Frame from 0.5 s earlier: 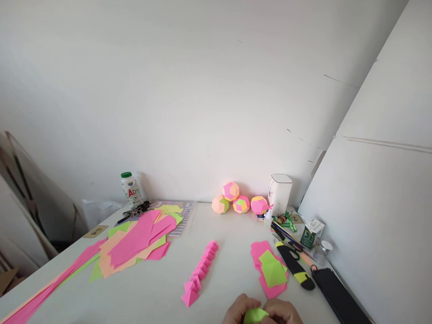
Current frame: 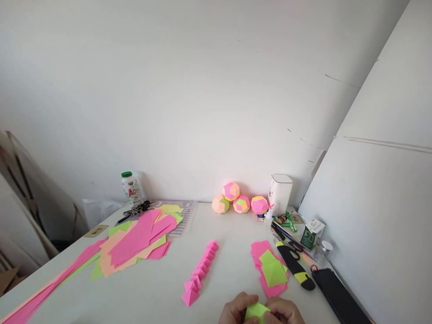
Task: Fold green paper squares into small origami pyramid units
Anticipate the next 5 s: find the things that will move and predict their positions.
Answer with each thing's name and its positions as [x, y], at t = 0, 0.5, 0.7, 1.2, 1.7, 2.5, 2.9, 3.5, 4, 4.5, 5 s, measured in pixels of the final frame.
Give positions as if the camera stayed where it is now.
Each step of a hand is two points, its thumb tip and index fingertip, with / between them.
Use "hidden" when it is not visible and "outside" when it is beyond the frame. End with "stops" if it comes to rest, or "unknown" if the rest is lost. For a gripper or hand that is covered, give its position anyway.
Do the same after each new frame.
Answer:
green origami paper: hidden [257, 318] [258, 319] [258, 319] outside outside outside outside outside outside outside

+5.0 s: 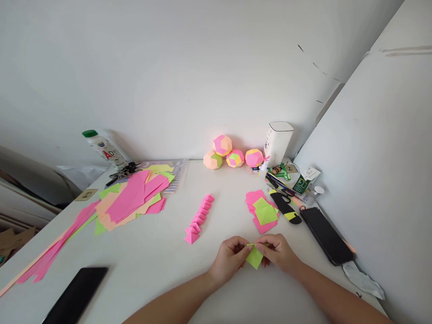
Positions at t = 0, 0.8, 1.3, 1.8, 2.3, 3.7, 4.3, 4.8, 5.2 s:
green origami paper: [254, 257] [255, 256] [255, 258] [253, 254] [251, 263] [252, 250] [253, 248] [253, 247] [254, 253]
left hand: [253, 244]/[249, 251] [251, 245]/[250, 250] [253, 247]/[249, 255] [251, 244]/[245, 251] [254, 252]/[250, 257] [247, 240]/[241, 248] [249, 237]/[248, 242] [250, 243]/[248, 236] [252, 246]/[252, 238]
right hand: [256, 244]/[253, 250] [256, 243]/[256, 251] [255, 246]/[256, 254] [258, 239]/[259, 246] [255, 250]/[258, 256] [259, 239]/[264, 248] [258, 239]/[257, 240] [259, 238]/[259, 244] [259, 241]/[261, 249]

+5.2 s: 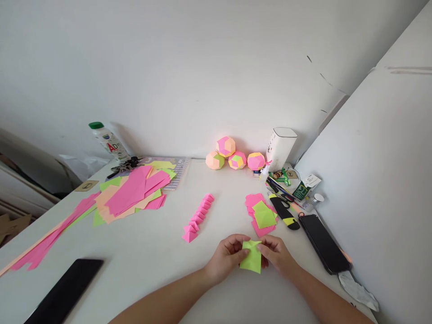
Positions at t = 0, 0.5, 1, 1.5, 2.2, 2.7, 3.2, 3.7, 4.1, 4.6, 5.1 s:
green origami paper: [251, 256] [251, 255] [249, 256] [248, 257] [247, 257] [246, 254] [245, 257] [246, 258] [248, 261] [249, 266] [249, 265]
left hand: [250, 249]/[250, 241] [251, 251]/[252, 241] [251, 252]/[252, 239] [251, 253]/[252, 240] [251, 252]/[250, 241] [250, 248]/[248, 244] [249, 249]/[246, 254] [248, 249]/[245, 255] [250, 251]/[246, 256] [250, 253]/[239, 262] [250, 251]/[242, 258]
right hand: [257, 244]/[258, 253] [256, 244]/[253, 240] [254, 247]/[251, 245] [253, 249]/[250, 246] [252, 251]/[248, 249] [251, 253]/[246, 249] [251, 252]/[248, 256] [251, 253]/[250, 258] [253, 254]/[255, 261] stops

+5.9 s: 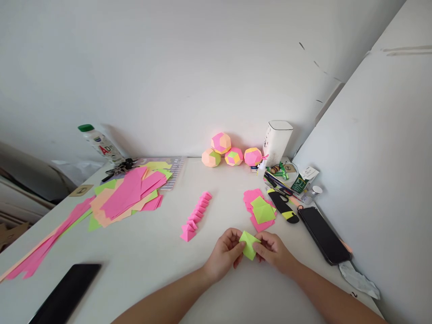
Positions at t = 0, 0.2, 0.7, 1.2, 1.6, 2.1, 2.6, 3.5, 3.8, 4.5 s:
left hand: [246, 239]/[242, 241] [245, 239]/[240, 236] [249, 245]/[247, 240] [250, 246]/[248, 240] [250, 246]/[245, 240] [249, 246]/[251, 249] [249, 248]/[254, 250] [251, 247]/[240, 251] [245, 237]/[246, 249] [245, 235]/[245, 247]
right hand: [253, 243]/[253, 249] [253, 242]/[250, 240] [252, 244]/[249, 241] [252, 245]/[249, 242] [252, 250]/[248, 243] [251, 247]/[250, 245] [251, 246]/[253, 250] [251, 248]/[255, 256] [259, 241]/[254, 243] [253, 251]/[249, 243]

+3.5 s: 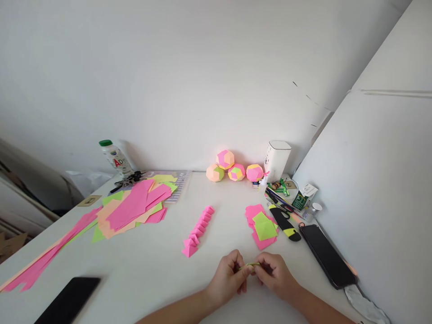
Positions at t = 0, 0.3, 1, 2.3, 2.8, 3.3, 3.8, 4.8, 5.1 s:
green origami paper: [252, 266] [252, 253] [248, 256] [249, 255] [248, 255] [249, 256] [249, 257] [250, 265] [249, 263]
left hand: [253, 264]/[241, 269] [247, 252]/[248, 267] [246, 250]/[247, 264] [248, 252]/[247, 265] [249, 253]/[247, 267] [248, 254]/[247, 268] [249, 254]/[247, 269] [253, 261]/[248, 276] [250, 255]/[246, 270]
right hand: [253, 265]/[257, 274] [261, 258]/[256, 260] [254, 269]/[250, 259] [255, 269]/[253, 261] [260, 263]/[254, 261] [261, 261]/[257, 267] [260, 261]/[256, 266] [258, 268]/[249, 261] [258, 267]/[249, 260]

